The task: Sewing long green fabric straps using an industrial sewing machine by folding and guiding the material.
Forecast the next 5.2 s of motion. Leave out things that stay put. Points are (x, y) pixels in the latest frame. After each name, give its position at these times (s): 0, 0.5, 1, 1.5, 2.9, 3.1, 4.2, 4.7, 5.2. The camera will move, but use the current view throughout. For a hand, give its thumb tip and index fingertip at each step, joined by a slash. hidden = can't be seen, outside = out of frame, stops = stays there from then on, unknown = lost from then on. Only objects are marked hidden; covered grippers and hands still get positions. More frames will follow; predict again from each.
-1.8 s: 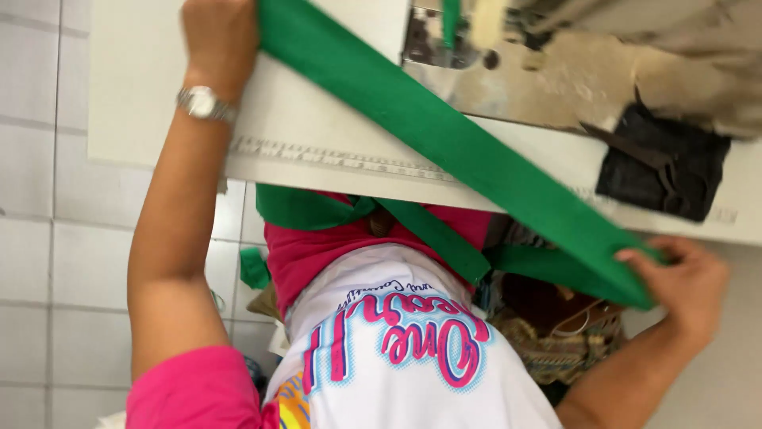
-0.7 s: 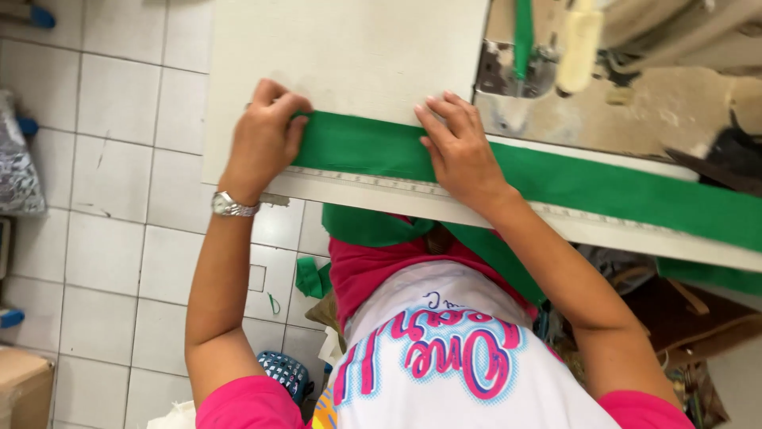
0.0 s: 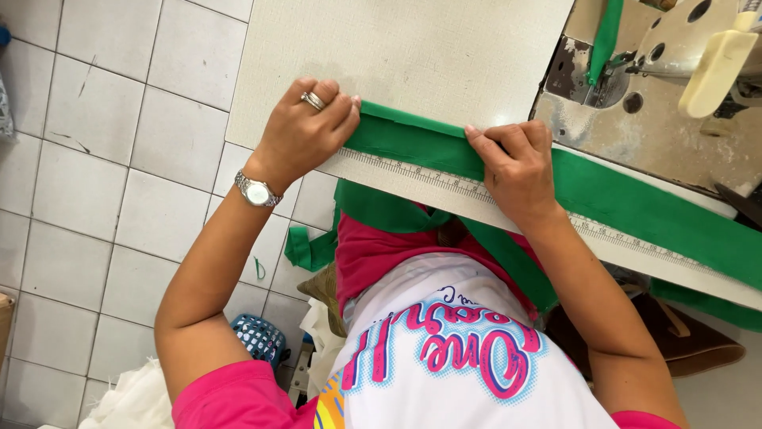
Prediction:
long green fabric strip: (577, 188) (580, 196) (450, 193) (439, 179) (539, 222) (548, 218) (566, 200) (557, 191) (570, 205)
left hand: (356, 99)/(350, 108) (368, 166)/(360, 116) (374, 175)/(367, 141) (367, 131)/(369, 131) (578, 161)/(585, 157) (588, 160)/(587, 156) (603, 107)/(612, 88) (592, 105)/(601, 70) (601, 129)/(597, 96)
right hand: (479, 134)/(468, 129) (456, 195)/(469, 149) (478, 217)/(476, 201) (485, 196)/(478, 183) (616, 164)/(607, 147) (618, 154)/(604, 134) (632, 126)/(610, 96) (631, 121)/(619, 94) (593, 205)/(598, 208)

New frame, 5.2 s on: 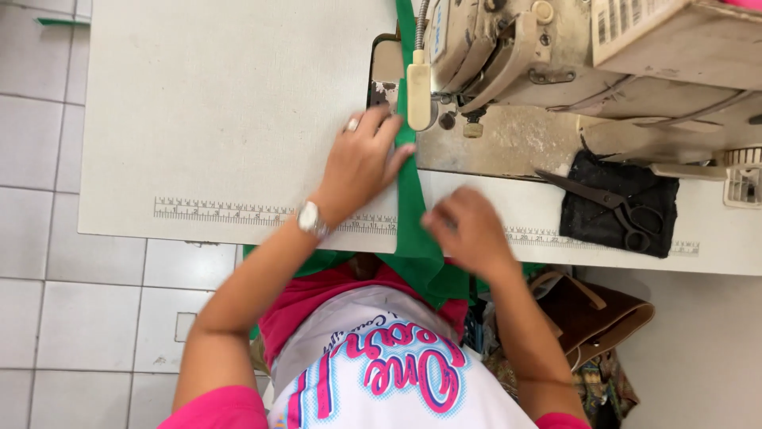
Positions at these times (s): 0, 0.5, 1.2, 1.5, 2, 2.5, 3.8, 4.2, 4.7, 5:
long green fabric strip: (412, 220) (387, 247) (398, 219) (401, 194) (403, 192) (393, 245) (412, 199) (376, 222) (380, 242) (400, 209)
left hand: (412, 152)/(400, 128) (377, 269)/(367, 245) (375, 267)/(381, 257) (393, 264)/(399, 249) (404, 269)/(401, 247) (402, 201)/(414, 192) (446, 264)/(434, 249) (363, 271)/(350, 245) (383, 284)/(382, 257) (391, 279)/(387, 274)
right hand: (426, 216)/(441, 217) (379, 330)/(373, 302) (396, 250)/(394, 247) (399, 251)/(395, 249) (399, 250)/(396, 247) (405, 234)/(405, 235) (429, 154)/(416, 150) (412, 212)/(408, 195) (386, 242)/(381, 239) (396, 246)/(395, 242)

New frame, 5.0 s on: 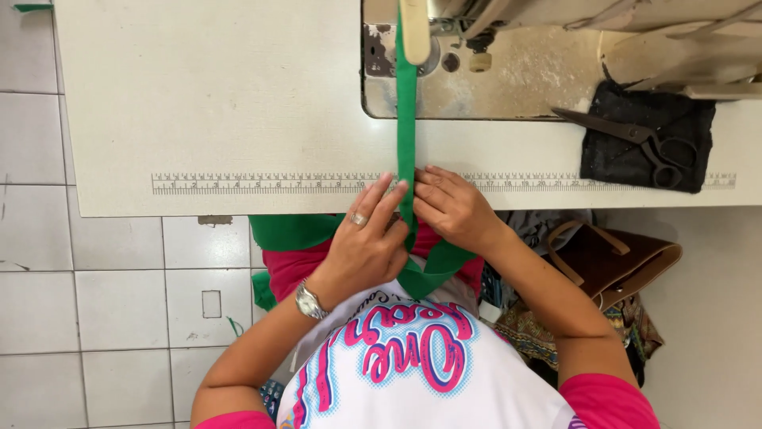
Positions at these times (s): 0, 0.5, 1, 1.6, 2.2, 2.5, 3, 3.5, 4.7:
long green fabric strip: (406, 161) (409, 148) (408, 191) (415, 177) (418, 144) (419, 146) (382, 189) (397, 192) (405, 168)
left hand: (403, 237)/(398, 232) (414, 242)/(411, 217) (410, 159)/(422, 149) (407, 95)/(414, 88) (435, 193)/(450, 182) (458, 201)/(468, 195) (368, 248)/(370, 254) (402, 259)/(399, 264) (392, 225)/(395, 210)
right hand: (406, 201)/(405, 198) (415, 200)/(415, 200) (416, 191)/(412, 191) (416, 119)/(416, 124) (417, 101)/(417, 97) (413, 101)/(414, 98) (410, 128)/(407, 101) (406, 213)/(395, 204) (416, 218)/(403, 210)

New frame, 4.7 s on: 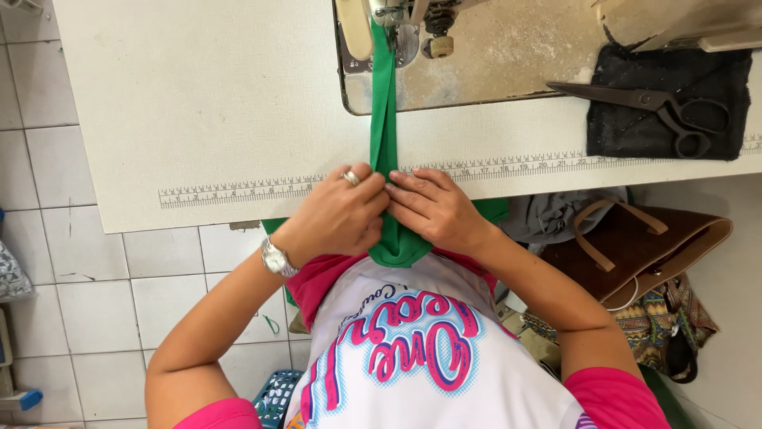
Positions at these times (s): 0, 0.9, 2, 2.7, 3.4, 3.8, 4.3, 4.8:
long green fabric strip: (383, 161) (390, 135) (393, 167) (395, 159) (391, 145) (377, 170) (377, 200) (384, 172)
left hand: (378, 219)/(380, 204) (403, 183)/(416, 178) (401, 144)/(400, 109) (385, 92)/(399, 74) (389, 157)/(378, 149) (388, 213)/(388, 201) (387, 254)/(390, 237) (379, 241)/(374, 244)
right hand: (395, 211)/(384, 204) (404, 207)/(399, 206) (398, 186)/(393, 185) (393, 123)/(388, 127) (392, 115)/(380, 106) (409, 150)/(403, 123) (386, 200)/(382, 194) (383, 213)/(385, 212)

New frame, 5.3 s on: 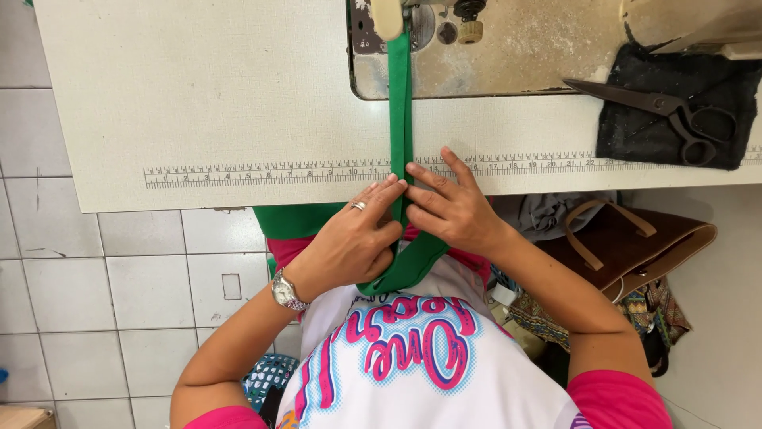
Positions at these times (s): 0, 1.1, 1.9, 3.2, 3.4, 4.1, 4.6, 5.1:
long green fabric strip: (400, 155) (403, 147) (399, 155) (405, 141) (388, 140) (387, 177) (385, 185) (383, 185)
left hand: (391, 241)/(390, 234) (399, 229)/(413, 224) (392, 132)/(411, 111) (411, 133)/(381, 123) (387, 151)/(383, 142) (397, 223)/(382, 202) (392, 232)/(373, 199) (385, 224)/(374, 208)
right hand: (403, 209)/(408, 210) (412, 201)/(417, 206) (405, 192)/(406, 194) (409, 79)/(399, 74) (428, 86)/(418, 48) (410, 129)/(415, 123) (410, 212)/(404, 202) (388, 167)/(379, 165)

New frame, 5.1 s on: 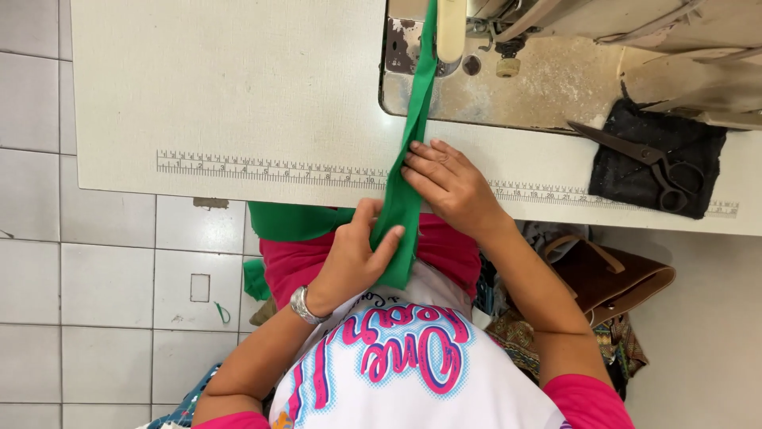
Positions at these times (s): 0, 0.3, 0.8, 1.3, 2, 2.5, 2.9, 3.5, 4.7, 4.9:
long green fabric strip: (402, 191) (409, 186) (410, 177) (424, 151) (428, 139) (427, 141) (424, 126) (399, 143) (409, 182) (419, 167)
left hand: (399, 229)/(390, 213) (400, 225)/(401, 220) (408, 227)/(408, 212) (414, 219)/(414, 215) (427, 203)/(424, 189) (427, 93)/(440, 83) (427, 89)/(440, 81) (425, 74)/(426, 74) (421, 213)/(411, 204) (411, 213)/(405, 206)
right hand: (412, 175)/(403, 171) (425, 183)/(432, 161) (418, 201)/(411, 196) (418, 203)/(417, 199) (427, 203)/(423, 204) (430, 185)/(432, 193) (431, 153)/(427, 158) (433, 102)/(429, 106) (425, 185)/(417, 177) (424, 188)/(418, 182)

